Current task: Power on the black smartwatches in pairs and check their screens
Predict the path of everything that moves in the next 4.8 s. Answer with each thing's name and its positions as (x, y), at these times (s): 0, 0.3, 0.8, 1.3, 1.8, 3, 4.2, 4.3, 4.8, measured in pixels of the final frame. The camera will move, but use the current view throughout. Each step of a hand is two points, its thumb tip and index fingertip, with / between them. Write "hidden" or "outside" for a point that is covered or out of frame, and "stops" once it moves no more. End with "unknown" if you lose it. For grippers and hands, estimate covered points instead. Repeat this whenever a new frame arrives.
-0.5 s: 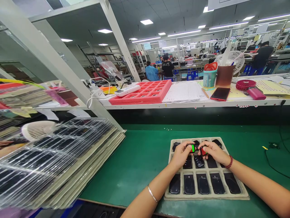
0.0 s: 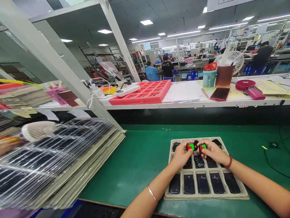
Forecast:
black smartwatch: (191, 147) (191, 147) (192, 147) (193, 149) (190, 147) (185, 139) (191, 146) stops
black smartwatch: (203, 148) (202, 147) (203, 148) (204, 150) (201, 146) (207, 136) (202, 144) stops
left hand: (192, 150)/(195, 143) (192, 152)/(194, 142) (192, 150)/(195, 141) (193, 147)/(197, 144) (193, 151)/(194, 143) (181, 136)/(192, 141) (193, 154)/(195, 141) stops
right hand: (201, 150)/(197, 146) (202, 152)/(197, 144) (201, 153)/(198, 147) (201, 149)/(200, 150) (202, 151)/(198, 143) (209, 134)/(200, 140) (202, 150)/(198, 140) stops

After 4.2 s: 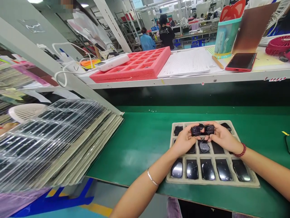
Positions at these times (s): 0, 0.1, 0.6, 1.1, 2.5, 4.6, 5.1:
black smartwatch: (196, 131) (196, 131) (195, 131) (196, 133) (196, 133) hidden outside
black smartwatch: (209, 130) (210, 130) (210, 130) (210, 131) (210, 132) (209, 133) (271, 214)

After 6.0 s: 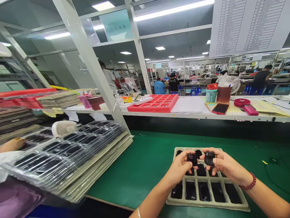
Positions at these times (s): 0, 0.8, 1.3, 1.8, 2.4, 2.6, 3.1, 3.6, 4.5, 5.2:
black smartwatch: (192, 159) (193, 156) (193, 155) (191, 155) (193, 152) (194, 154) (194, 154) (195, 154) (192, 156) (191, 168)
black smartwatch: (210, 159) (204, 155) (202, 153) (202, 153) (201, 151) (201, 153) (200, 153) (200, 154) (202, 154) (213, 169)

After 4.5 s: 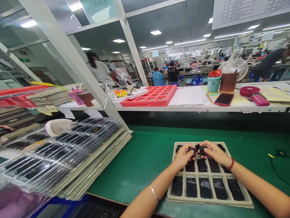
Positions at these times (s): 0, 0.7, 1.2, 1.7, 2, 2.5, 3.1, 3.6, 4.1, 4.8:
black smartwatch: (193, 152) (191, 165) (189, 167) stops
black smartwatch: (203, 151) (215, 166) (213, 166) stops
black smartwatch: (177, 186) (177, 186) (181, 180) (191, 144) (193, 148) (194, 153) (192, 151) stops
black smartwatch: (191, 187) (191, 187) (196, 182) (203, 143) (201, 148) (205, 149) (203, 150) stops
left hand: (195, 153)/(196, 149) (190, 169)/(194, 169) (181, 180)/(183, 176) (190, 145)/(192, 140) (191, 149)/(194, 143) (195, 150)/(197, 149) (195, 151)/(196, 148) (195, 151)/(196, 149) (195, 151)/(196, 149) (192, 152)/(194, 148)
right hand: (203, 151)/(200, 148) (217, 176)/(210, 172) (198, 184)/(195, 182) (205, 145)/(201, 138) (203, 150)/(199, 143) (204, 145)/(200, 147) (202, 149)/(199, 147) stops

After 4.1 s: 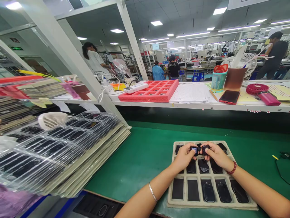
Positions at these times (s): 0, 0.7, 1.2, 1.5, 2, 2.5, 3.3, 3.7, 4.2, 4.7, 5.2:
right hand: (204, 148)/(201, 148) (205, 150)/(200, 146) (203, 154)/(199, 146) (205, 148)/(199, 145) (204, 152)/(200, 143) (204, 150)/(200, 146) (204, 150)/(200, 147) (204, 152)/(199, 145) (204, 153)/(199, 146) (204, 155)/(198, 146) (204, 152)/(199, 144)

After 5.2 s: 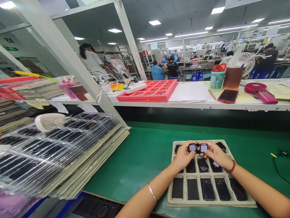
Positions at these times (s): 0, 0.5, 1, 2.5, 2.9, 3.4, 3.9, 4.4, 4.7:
black smartwatch: (193, 148) (193, 144) (196, 147) (193, 149) (181, 167) (179, 177) (177, 189) stops
black smartwatch: (204, 148) (203, 144) (201, 149) (203, 149) (202, 164) (198, 176) (193, 189) stops
black smartwatch: (208, 189) (208, 189) (208, 189) (208, 189) (208, 189) (208, 189) (200, 152) (197, 149) (194, 152)
black smartwatch: (222, 190) (222, 190) (222, 190) (222, 190) (222, 190) (224, 190) (211, 152) (207, 148) (208, 148)
left hand: (193, 153)/(196, 143) (194, 150)/(195, 139) (199, 153)/(197, 142) (197, 153)/(197, 145) (185, 168)/(188, 168) (200, 188)/(202, 183) (204, 156)/(204, 152) (195, 148)/(198, 142) (195, 147)/(198, 143)
right hand: (203, 151)/(198, 143) (204, 148)/(200, 138) (203, 153)/(198, 144) (204, 153)/(198, 145) (199, 164)/(195, 164) (217, 182)/(220, 185) (211, 154)/(211, 151) (210, 148)/(204, 142) (211, 148)/(204, 143)

